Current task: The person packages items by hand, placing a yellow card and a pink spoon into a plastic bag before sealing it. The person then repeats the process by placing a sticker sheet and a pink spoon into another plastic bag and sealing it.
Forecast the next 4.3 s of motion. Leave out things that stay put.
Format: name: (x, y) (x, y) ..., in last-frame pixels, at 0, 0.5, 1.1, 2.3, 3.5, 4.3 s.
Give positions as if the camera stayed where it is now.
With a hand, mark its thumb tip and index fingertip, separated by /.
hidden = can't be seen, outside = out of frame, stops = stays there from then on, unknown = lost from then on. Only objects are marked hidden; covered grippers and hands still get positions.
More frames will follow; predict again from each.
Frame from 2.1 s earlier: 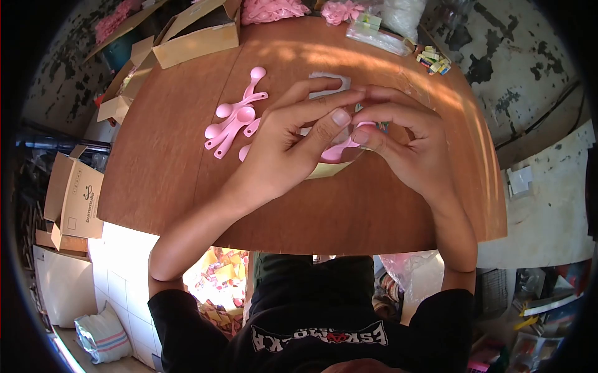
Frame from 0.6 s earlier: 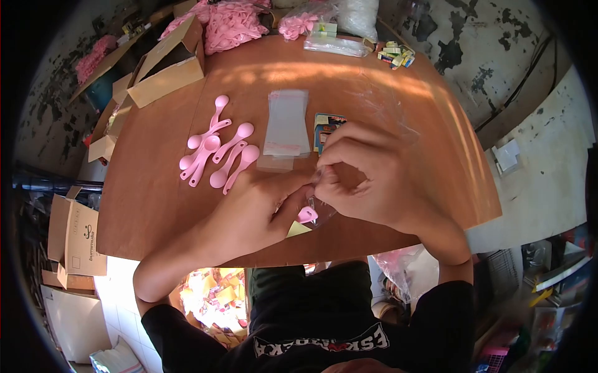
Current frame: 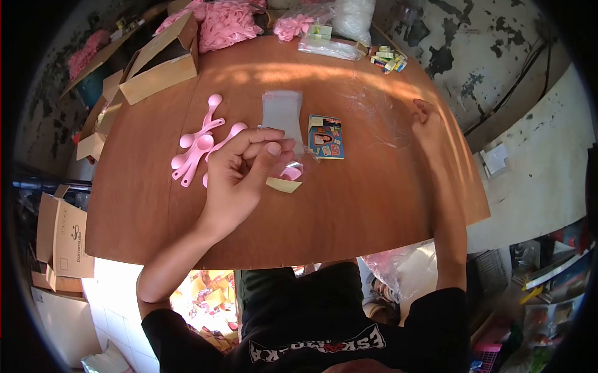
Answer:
clear plastic bag: hidden hidden hidden hidden (268, 178) (265, 219)
left hand: (273, 144)/(282, 136) (277, 154)/(265, 116) (289, 166)/(289, 154) (275, 160)/(279, 153) (274, 277)/(272, 263) (250, 206)/(245, 194)
right hand: (413, 113)/(412, 104) (290, 140)/(291, 131) (299, 150)/(293, 143) (314, 160)/(304, 154) (285, 191)/(286, 186) (330, 157)/(327, 143)

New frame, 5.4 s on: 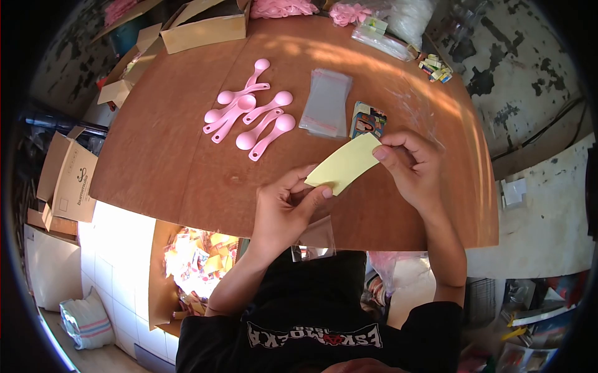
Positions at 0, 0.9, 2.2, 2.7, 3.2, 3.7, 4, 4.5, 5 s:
clear plastic bag: (315, 224) (315, 212) (291, 203) (321, 217) (271, 190) (258, 176) (288, 180) (304, 182) (306, 181)
yellow-backed picture card: (345, 164) (317, 204) (287, 190) (321, 226) (269, 216) (250, 207) (277, 210) (296, 215) (301, 209)
pink plastic spoon: (273, 136) (273, 136) (273, 136) (273, 136) (272, 136) (315, 113) (336, 120) (341, 111) (323, 135)
left hand: (327, 191)/(323, 167) (320, 189)/(312, 162) (303, 177)/(300, 154) (340, 188)/(346, 175) (285, 200)/(278, 179) (269, 191)/(256, 161) (298, 199)/(290, 162) (302, 187)/(305, 182) (307, 180)/(308, 164)
right hand: (376, 151)/(379, 146) (398, 143)/(401, 138) (314, 177)/(308, 167) (342, 209)/(338, 195) (288, 139)/(278, 126) (291, 108)/(295, 85) (320, 98)/(335, 63) (337, 103)/(366, 60) (320, 129)/(336, 85)

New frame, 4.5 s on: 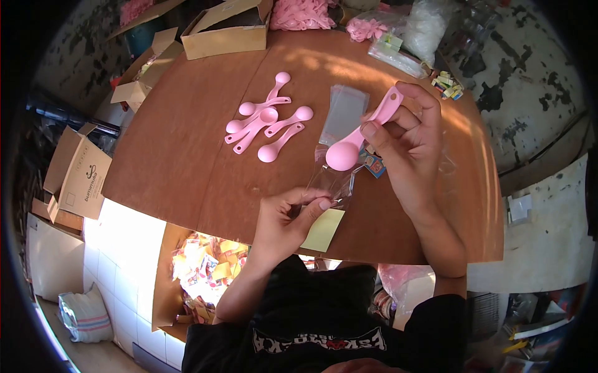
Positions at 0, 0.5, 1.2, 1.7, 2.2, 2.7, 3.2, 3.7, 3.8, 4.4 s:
clear plastic bag: (327, 198) (329, 197) (329, 208) (348, 224) (354, 213) (371, 207) (384, 156) (383, 166) (375, 183) (352, 192)
yellow-backed picture card: (320, 228) (324, 224) (327, 240) (336, 239) (346, 239) (368, 227) (375, 173) (375, 181) (366, 200) (343, 208)
pink plastic spoon: (363, 131) (345, 153) (334, 204) (348, 226) (339, 211) (367, 198) (374, 148) (382, 159) (369, 180) (351, 188)
left hand: (326, 202)/(328, 198) (330, 195)/(331, 181) (337, 212)/(329, 177) (344, 233)/(353, 209) (348, 217)/(338, 176) (373, 209)/(362, 168) (359, 216)/(349, 173) (362, 203)/(351, 161) (370, 207)/(363, 168) (355, 199)/(350, 172)
right hand: (366, 127)/(393, 87) (348, 150)/(365, 110) (340, 183)/(341, 170) (375, 197)/(375, 192) (484, 150)/(477, 147) (383, 197)/(378, 177) (406, 133)/(399, 123) (407, 143)/(398, 138) (399, 160)/(392, 153) outside/(418, 365)

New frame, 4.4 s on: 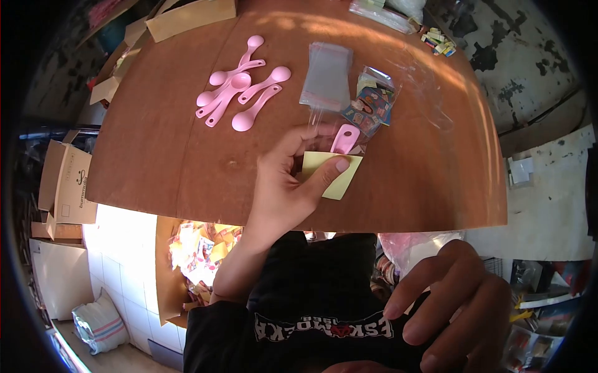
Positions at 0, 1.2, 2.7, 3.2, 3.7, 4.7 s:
clear plastic bag: (338, 154) (341, 164) (322, 216) hidden hidden hidden
yellow-backed picture card: (330, 174) (340, 177) (318, 230) hidden hidden hidden
pink plastic spoon: (340, 149) (344, 154) (328, 206) hidden hidden hidden
clear plastic bag: hidden hidden hidden (329, 72) (323, 75) (346, 43)
left hand: (343, 162)/(334, 130) (313, 142)/(318, 129) (313, 225)/(311, 177) (217, 265)/(208, 246) (254, 291)/(268, 275) (321, 133)/(325, 107)
right hand: outside (361, 140)/(351, 129) (361, 188)/(361, 177) (345, 101)/(345, 96) (321, 98)/(322, 83) (357, 36)/(356, 40)

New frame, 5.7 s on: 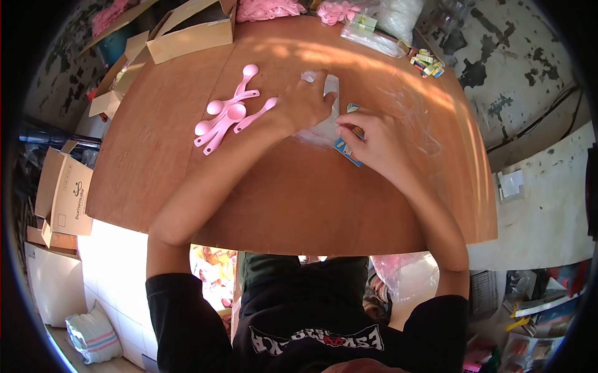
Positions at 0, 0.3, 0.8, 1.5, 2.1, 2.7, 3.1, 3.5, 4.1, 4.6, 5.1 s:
clear plastic bag: (320, 117) (319, 116) (321, 139) (315, 131) (311, 130) (308, 133) (303, 137) (309, 133) (304, 142) (311, 142) (315, 147)
yellow-backed picture card: (350, 147) (350, 147) (350, 147) (350, 147) (350, 147) (347, 142) (360, 133) (387, 100) (351, 117) (367, 115) (357, 133)
left hand: (331, 97)/(323, 70) (325, 90)/(313, 68) (320, 211)/(321, 185) (306, 122)/(318, 112) (306, 124)/(313, 115) (308, 117)/(311, 112) (304, 104)/(308, 96) (311, 121)/(318, 102) (313, 125)/(322, 94) (316, 128)/(325, 93) (323, 132)/(330, 98)
right hand: (345, 127)/(344, 121) (326, 129)/(326, 125) (340, 153)/(349, 137) (325, 122)/(327, 123) (326, 120)/(330, 113) (334, 126)/(341, 114) (368, 147)/(369, 141) (414, 111)/(411, 103) (377, 116)/(375, 113) (398, 117)/(394, 111) (384, 128)/(380, 123)

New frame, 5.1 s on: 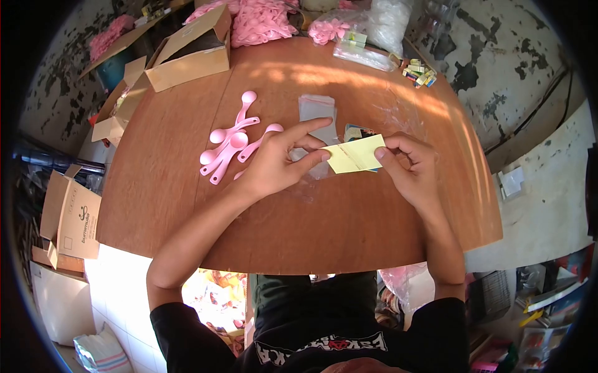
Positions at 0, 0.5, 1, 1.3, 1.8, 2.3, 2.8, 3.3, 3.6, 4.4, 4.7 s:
clear plastic bag: (316, 173) (319, 162) (306, 167) (313, 185) (313, 185) (320, 180) (280, 231) (252, 229) (254, 231) (306, 239) (309, 241)
yellow-backed picture card: (355, 155) (351, 147) (383, 133) (370, 136) (353, 155) (325, 177) (285, 253) (269, 255) (269, 255) (303, 267) (302, 266)
pink plastic spoon: (240, 174) (240, 174) (240, 174) (240, 174) (240, 174) (240, 174) (240, 174) (247, 168) (255, 155) (334, 183) (334, 198)
left hand: (322, 157)/(327, 124) (327, 159)/(329, 124) (317, 137)/(320, 123) (331, 165)/(338, 148) (335, 176)/(337, 170) (340, 169)/(345, 155) (297, 244)/(291, 206) (270, 233)/(245, 198) (272, 235)/(245, 197) (322, 254)/(303, 197) (321, 256)/(307, 196)
right hand: (380, 149)/(376, 144) (378, 144)/(371, 141) (411, 139)/(407, 129) (400, 138)/(395, 127) (380, 144)/(378, 136) (350, 177)/(343, 164) (305, 212)/(287, 197) (268, 154)/(266, 150) (281, 147)/(281, 146) (373, 154)/(367, 143) (367, 166)/(361, 160)

